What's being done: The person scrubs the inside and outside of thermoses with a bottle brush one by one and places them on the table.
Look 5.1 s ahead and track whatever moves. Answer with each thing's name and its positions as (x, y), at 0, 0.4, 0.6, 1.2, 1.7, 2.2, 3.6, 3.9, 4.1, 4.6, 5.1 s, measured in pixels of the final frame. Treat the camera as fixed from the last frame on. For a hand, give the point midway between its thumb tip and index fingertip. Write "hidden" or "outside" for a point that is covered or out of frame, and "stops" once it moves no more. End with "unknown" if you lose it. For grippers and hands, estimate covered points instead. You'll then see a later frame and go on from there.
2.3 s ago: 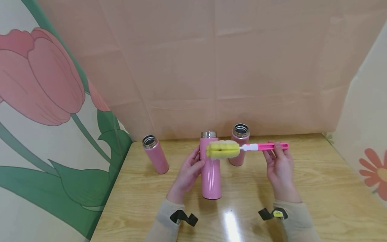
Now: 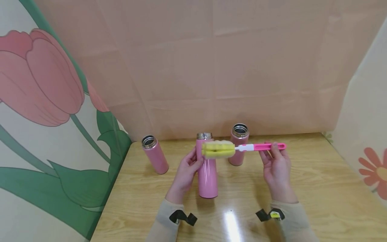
pink thermos: (206, 166) (206, 165) (205, 165) (200, 161) (199, 160) (201, 162) (208, 167) (207, 167) (207, 167) (205, 165) (204, 164)
bottle brush with yellow sponge and pink handle: (244, 148) (243, 151) (240, 154) (236, 165) (236, 169) (239, 158) (246, 145) (246, 145) (247, 144) (243, 148) (241, 151)
left hand: (209, 152) (207, 151) (206, 150) (201, 147) (200, 147) (203, 149) (212, 154) (211, 154) (211, 154) (208, 151) (206, 150)
right hand: (280, 142) (278, 143) (275, 144) (266, 146) (264, 147) (273, 144) (286, 144) (285, 144) (286, 144) (281, 143) (278, 143)

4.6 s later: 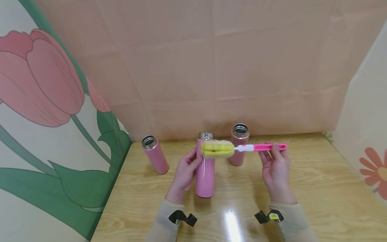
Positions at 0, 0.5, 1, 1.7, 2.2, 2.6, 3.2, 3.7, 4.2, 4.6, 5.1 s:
pink thermos: (206, 165) (204, 164) (202, 161) (199, 158) (201, 160) (203, 164) (206, 166) (208, 169) (209, 168) (207, 168) hidden
bottle brush with yellow sponge and pink handle: (244, 148) (241, 151) (238, 156) (234, 169) (237, 162) (243, 151) (245, 149) (247, 146) (246, 146) (245, 146) hidden
left hand: (209, 152) (206, 150) (203, 148) (200, 147) (202, 148) (204, 149) (211, 153) (213, 155) stops
right hand: (282, 143) (278, 143) (274, 144) (263, 147) (268, 145) (279, 143) (282, 144) (286, 144) stops

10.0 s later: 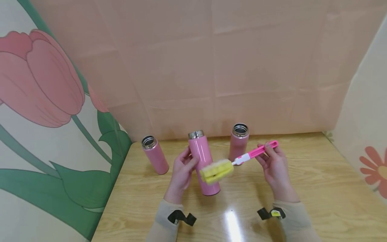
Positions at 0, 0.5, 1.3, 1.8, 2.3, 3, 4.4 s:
pink thermos: (203, 163) (198, 157) (198, 150) (198, 151) (198, 151) (186, 155) (178, 154)
bottle brush with yellow sponge and pink handle: (239, 160) (237, 166) (235, 171) (236, 172) (236, 175) (240, 175) hidden
left hand: (205, 151) (200, 145) (198, 138) (198, 138) (198, 139) (189, 149) unknown
right hand: (273, 144) (270, 147) (269, 158) (270, 159) (272, 160) (278, 161) unknown

